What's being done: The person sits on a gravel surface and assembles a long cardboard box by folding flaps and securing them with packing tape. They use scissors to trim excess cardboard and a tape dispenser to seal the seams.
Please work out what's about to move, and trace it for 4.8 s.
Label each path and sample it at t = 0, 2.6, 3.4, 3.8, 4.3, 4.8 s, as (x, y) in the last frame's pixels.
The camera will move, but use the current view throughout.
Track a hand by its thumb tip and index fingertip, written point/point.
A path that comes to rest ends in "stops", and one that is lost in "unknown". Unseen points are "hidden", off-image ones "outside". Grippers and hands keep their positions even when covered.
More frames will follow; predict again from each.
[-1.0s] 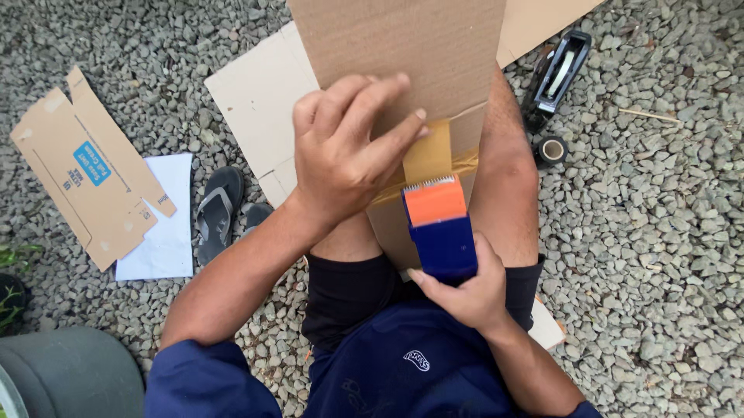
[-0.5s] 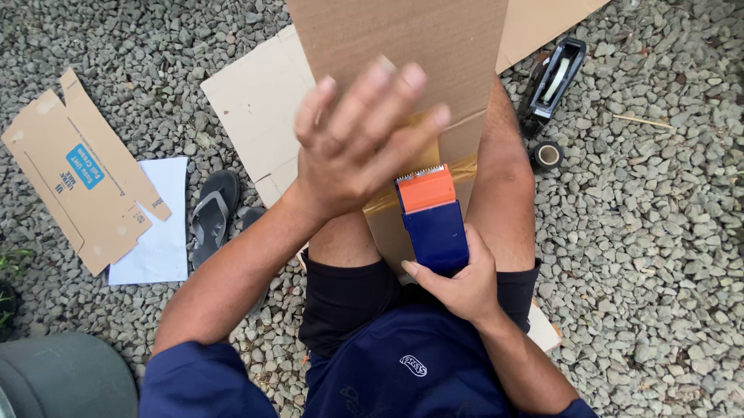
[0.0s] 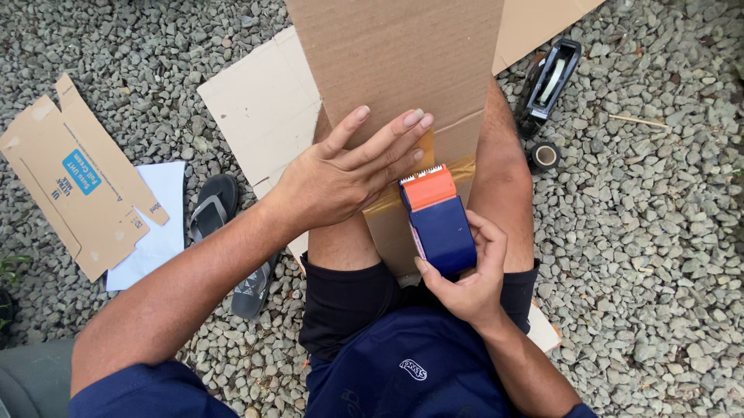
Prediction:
blue and orange packing tape dispenser: (438, 221) (436, 223) (444, 229) (446, 236) (453, 249) (455, 257)
long brown cardboard box: (405, 93) (411, 102) (434, 106) (451, 104) (446, 112) (453, 120)
right hand: (420, 260)/(468, 215) (425, 255)/(454, 206) (438, 264)/(464, 214) (442, 267)/(468, 217) (449, 281)/(474, 233) (452, 290)/(475, 241)

